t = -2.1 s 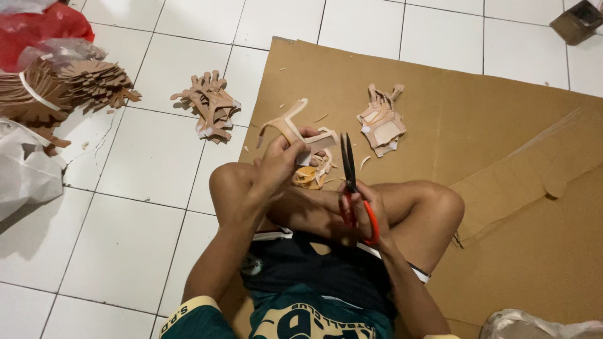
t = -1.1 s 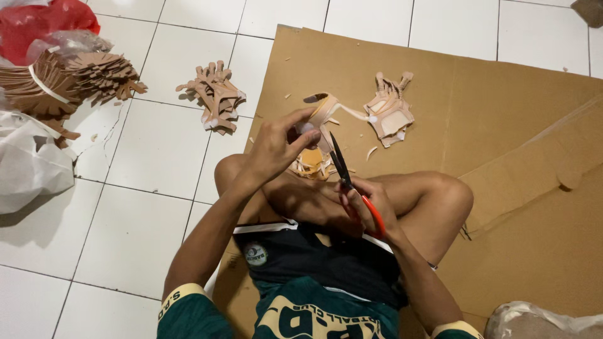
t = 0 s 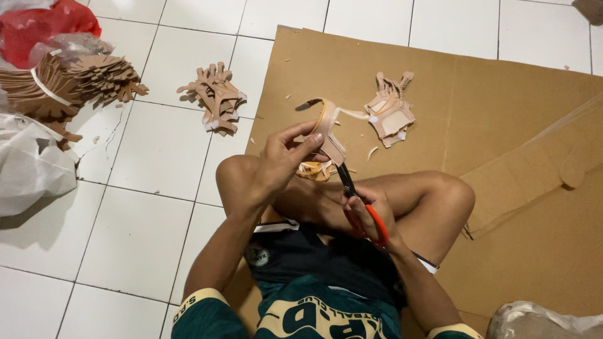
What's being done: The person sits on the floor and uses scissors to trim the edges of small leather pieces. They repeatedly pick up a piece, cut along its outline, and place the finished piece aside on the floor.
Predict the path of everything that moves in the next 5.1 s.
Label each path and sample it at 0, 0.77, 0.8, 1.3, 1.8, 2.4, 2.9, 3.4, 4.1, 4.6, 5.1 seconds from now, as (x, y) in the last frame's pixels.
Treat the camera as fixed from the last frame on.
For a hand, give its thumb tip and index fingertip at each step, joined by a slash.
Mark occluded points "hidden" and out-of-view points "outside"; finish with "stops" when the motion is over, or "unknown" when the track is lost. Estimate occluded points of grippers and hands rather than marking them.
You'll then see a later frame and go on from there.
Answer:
red-handled scissors: (352, 194) (350, 182) (350, 181) (344, 190) (347, 192) (346, 193) (349, 192) (357, 183) (357, 187) (359, 196) (358, 201)
tan leather sandal strap piece: (326, 122) (332, 122) (332, 121) (325, 133) (327, 140) (326, 142) (342, 151) (366, 162) (311, 154) (320, 142) (321, 145)
left hand: (318, 138)/(324, 124) (331, 151)/(326, 124) (331, 150)/(326, 124) (319, 136)/(316, 123) (315, 132)/(313, 112) (309, 137)/(303, 125) (316, 147)/(309, 140) (338, 164)/(334, 155) (315, 138)/(316, 126) (318, 148)/(315, 133) (320, 153)/(318, 137)
right hand: (353, 198)/(344, 206) (352, 185)/(338, 193) (351, 185)/(338, 193) (349, 196)/(333, 200) (352, 194)/(336, 204) (353, 200)/(337, 205) (352, 198)/(338, 206) (361, 187)/(347, 191) (363, 193)/(346, 195) (360, 204)/(350, 205) (356, 208)/(349, 210)

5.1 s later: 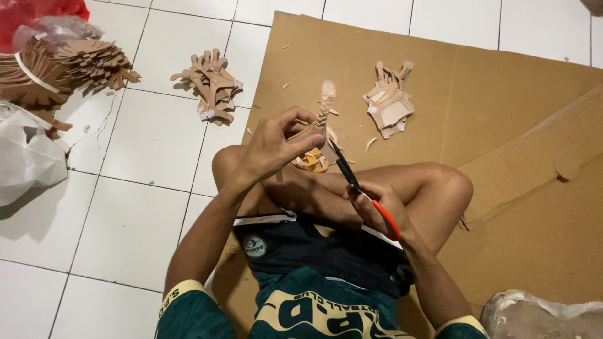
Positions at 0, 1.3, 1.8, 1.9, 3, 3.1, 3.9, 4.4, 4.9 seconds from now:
red-handled scissors: (357, 190) (362, 186) (373, 174) (367, 174) (438, 142) (441, 140) (382, 172) (390, 178) (425, 146)
tan leather sandal strap piece: (319, 135) (311, 163) (255, 106) (225, 66) (211, 88) stops
tan leather sandal strap piece with cream lining: (390, 105) (390, 105) (390, 105) (390, 105) (424, 83) (428, 81) (372, 130) (372, 149) (374, 146)
left hand: (320, 140)/(317, 125) (307, 164)/(314, 158) (242, 92)/(232, 76) (201, 47)/(192, 36) (425, 92)/(425, 75) (431, 88)/(431, 77) (363, 122)/(357, 119) (363, 134)/(359, 131) (345, 146)/(341, 127)
right hand: (355, 197)/(348, 199) (342, 200)/(362, 177) (367, 175)/(363, 182) (363, 175)/(357, 185) (459, 137)/(428, 136) (461, 135)/(430, 135) (391, 176)/(368, 179) (375, 180)/(381, 169) (393, 143)/(407, 139)

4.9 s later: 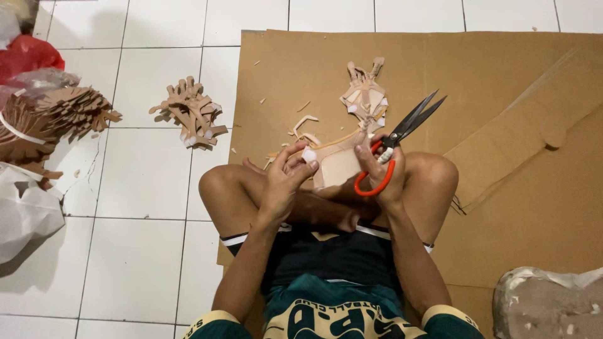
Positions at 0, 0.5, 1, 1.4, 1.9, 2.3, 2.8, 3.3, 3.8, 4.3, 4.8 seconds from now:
red-handled scissors: (388, 146) (346, 191) (349, 190) (359, 161) (356, 166) (338, 203) (362, 174) (363, 160) (351, 202) (356, 194) (338, 184)
tan leather sandal strap piece with cream lining: (337, 155) (312, 157) (309, 164) (311, 152) (312, 150) (292, 137) (315, 161) (329, 184) (309, 179) (310, 183) (321, 159)
left hand: (312, 160)/(307, 142) (303, 161)/(299, 148) (306, 165)/(300, 154) (322, 168)/(317, 157) (309, 153)/(310, 154) (295, 144)/(293, 144) (320, 167)/(319, 167) (310, 160)/(309, 162) (299, 151)/(296, 153) (298, 153)/(294, 155) (328, 167)/(332, 167)
right hand: (359, 148)/(372, 142) (328, 203)/(346, 186) (331, 198)/(347, 177) (333, 166)/(344, 158) (334, 174)/(342, 166) (350, 195)/(330, 216) (341, 178)/(345, 170) (337, 164)/(347, 158) (355, 203)/(344, 213) (362, 194)/(346, 203) (336, 177)/(340, 167)

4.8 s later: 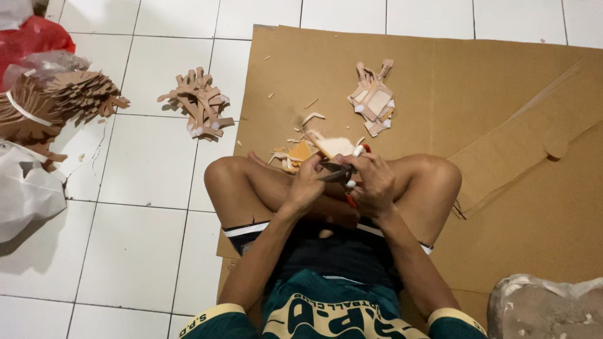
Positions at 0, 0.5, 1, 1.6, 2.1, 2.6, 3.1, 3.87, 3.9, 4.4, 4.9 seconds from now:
red-handled scissors: (347, 175) (346, 190) (347, 193) (345, 177) (352, 185) (354, 193) (340, 196) (335, 206) (335, 206) (336, 204) (337, 199)
tan leather sandal strap piece with cream lining: (332, 149) (288, 131) (287, 133) (304, 149) (284, 132) (291, 118) (316, 137) (315, 144) (315, 144) (313, 132) (321, 145)
left hand: (337, 159)/(340, 160) (310, 137)/(310, 133) (309, 142)/(308, 138) (325, 156)/(328, 153) (300, 145)/(304, 155) (299, 141)/(291, 132) (306, 155)/(301, 131) (301, 156)/(303, 141) (302, 157)/(303, 142) (304, 160)/(302, 137) (319, 167)/(311, 138)
right hand: (344, 169)/(349, 158) (353, 193)/(333, 196) (350, 197)/(335, 198) (355, 186)/(333, 186) (356, 191)/(342, 191) (352, 193)/(346, 203) (339, 201)/(329, 203) (338, 213)/(329, 218) (338, 212)/(329, 218) (341, 210)/(328, 215) (337, 202)/(330, 214)

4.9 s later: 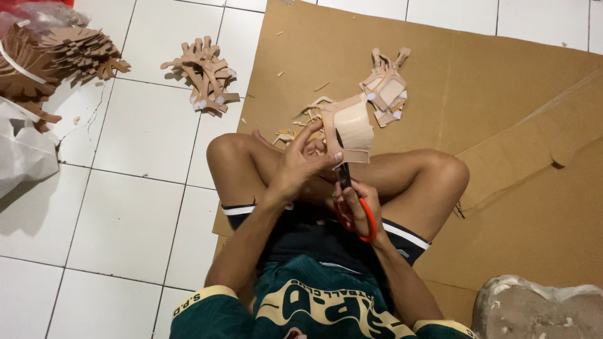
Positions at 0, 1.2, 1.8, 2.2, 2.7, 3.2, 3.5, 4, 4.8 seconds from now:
red-handled scissors: (347, 186) (346, 193) (345, 185) (342, 180) (352, 163) (353, 170) (354, 177) (362, 179) (352, 192)
tan leather sandal strap piece with cream lining: (337, 129) (326, 136) (328, 138) (340, 127) (355, 140) (306, 135) (302, 143) (299, 132) (312, 143)
left hand: (333, 151)/(327, 120) (313, 130)/(309, 115) (311, 135)/(307, 121) (314, 127)/(308, 123) (329, 137)/(323, 132) (301, 116)/(302, 111) (313, 127)/(308, 119) (313, 129)/(309, 118) (314, 139)/(314, 126)
right hand: (347, 189)/(337, 201) (346, 191)/(338, 202) (344, 189)/(334, 196) (345, 187)/(331, 190) (357, 173)/(333, 163) (361, 178)/(341, 178) (357, 182)/(341, 181) (361, 179)/(352, 188) (349, 200)/(346, 204)

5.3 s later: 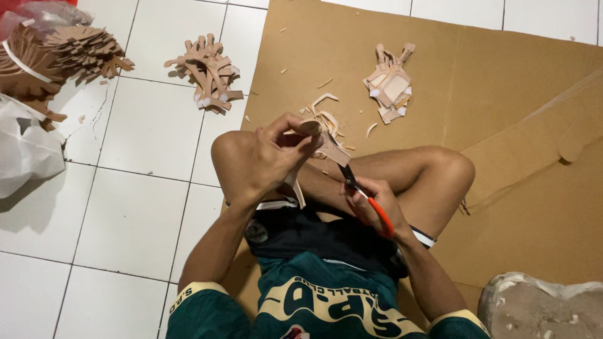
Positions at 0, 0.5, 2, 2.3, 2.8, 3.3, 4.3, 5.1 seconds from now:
red-handled scissors: (354, 186) (351, 187) (371, 173) (373, 178) (390, 156) (389, 151) (383, 150) (362, 174)
tan leather sandal strap piece with cream lining: (313, 153) (311, 161) (312, 158) (308, 165) (348, 161) (333, 163) (342, 165) (305, 164)
left hand: (314, 137)/(313, 130) (319, 148)/(317, 138) (310, 139)/(304, 131) (314, 142)/(308, 135) (345, 177)/(344, 160) (333, 159)/(328, 148) (340, 162)/(336, 149) (308, 141)/(298, 141)
right hand: (354, 193)/(343, 196) (347, 191)/(347, 201) (352, 183)/(376, 167) (354, 189)/(376, 170) (362, 162)/(372, 153) (363, 156)/(373, 148) (359, 157)/(372, 148) (344, 186)/(365, 164)

